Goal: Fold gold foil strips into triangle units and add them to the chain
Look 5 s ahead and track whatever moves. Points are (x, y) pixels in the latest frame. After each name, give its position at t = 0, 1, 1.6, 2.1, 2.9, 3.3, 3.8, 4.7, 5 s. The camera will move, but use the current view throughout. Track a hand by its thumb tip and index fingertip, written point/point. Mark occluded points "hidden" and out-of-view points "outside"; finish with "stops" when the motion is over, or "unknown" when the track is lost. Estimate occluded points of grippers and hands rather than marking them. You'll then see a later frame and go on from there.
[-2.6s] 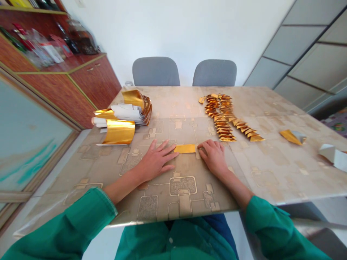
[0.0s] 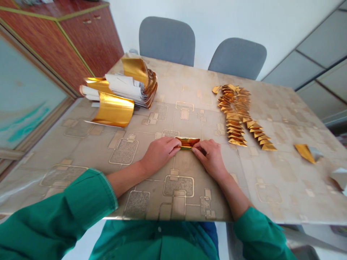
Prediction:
gold foil paper strip with white backing: (187, 143) (187, 143) (187, 142) (187, 144) (186, 144) (187, 144) (186, 144) (186, 151) (185, 151)
left hand: (179, 147)/(178, 149) (179, 146)/(178, 147) (185, 164)/(188, 152) (183, 165)/(187, 152) (171, 159)/(176, 150) (171, 157)/(175, 151) (175, 154)/(179, 148) (177, 163)/(180, 159) (177, 163)/(180, 159)
right hand: (192, 148)/(193, 151) (192, 146)/(195, 149) (192, 145)/(195, 148) (192, 149)/(192, 151) (196, 147)/(196, 150) (200, 147)/(199, 148) (196, 144)/(196, 142) (196, 156)/(192, 153) (192, 153)/(193, 154)

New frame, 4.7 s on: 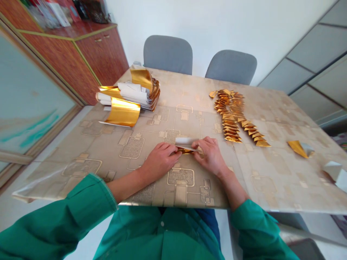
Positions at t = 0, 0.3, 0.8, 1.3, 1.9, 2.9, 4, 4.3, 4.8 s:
right hand: (195, 151)/(192, 148) (192, 147)/(192, 149) (189, 151)/(187, 151) (193, 157)/(187, 154) (201, 158)/(190, 152) (189, 144)/(188, 140) (195, 153)/(188, 147) (195, 158)/(188, 148) (200, 159)/(193, 148)

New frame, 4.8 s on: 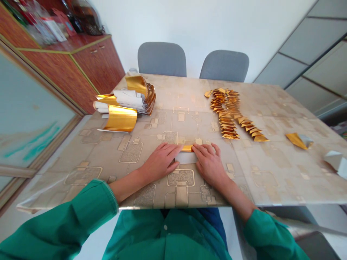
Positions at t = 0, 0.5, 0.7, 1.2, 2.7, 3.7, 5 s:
gold foil paper strip with white backing: (186, 153) (186, 152) (187, 149) (186, 148) (186, 142) stops
left hand: (178, 161)/(184, 150) (178, 164)/(181, 154) (182, 166)/(181, 154) (176, 154)/(183, 155) (184, 149)/(183, 151) (185, 149)/(180, 149) (175, 150)/(180, 149)
right hand: (199, 158)/(191, 148) (197, 152)/(191, 143) (200, 149)/(191, 140) (197, 151)/(186, 145) (188, 155)/(188, 154) (189, 151)/(193, 154) (190, 151)/(193, 153)

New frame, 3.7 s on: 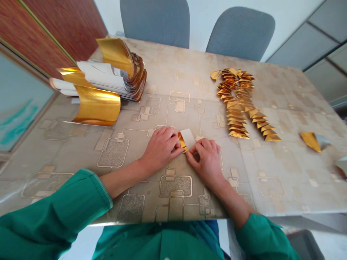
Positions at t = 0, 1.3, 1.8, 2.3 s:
left hand: (183, 148)/(177, 148) (170, 150)/(176, 149) (174, 157)/(183, 153) (173, 156)/(182, 153)
right hand: (188, 151)/(192, 155) (188, 150)/(192, 153) (188, 151)/(191, 151) (189, 152)/(187, 147)

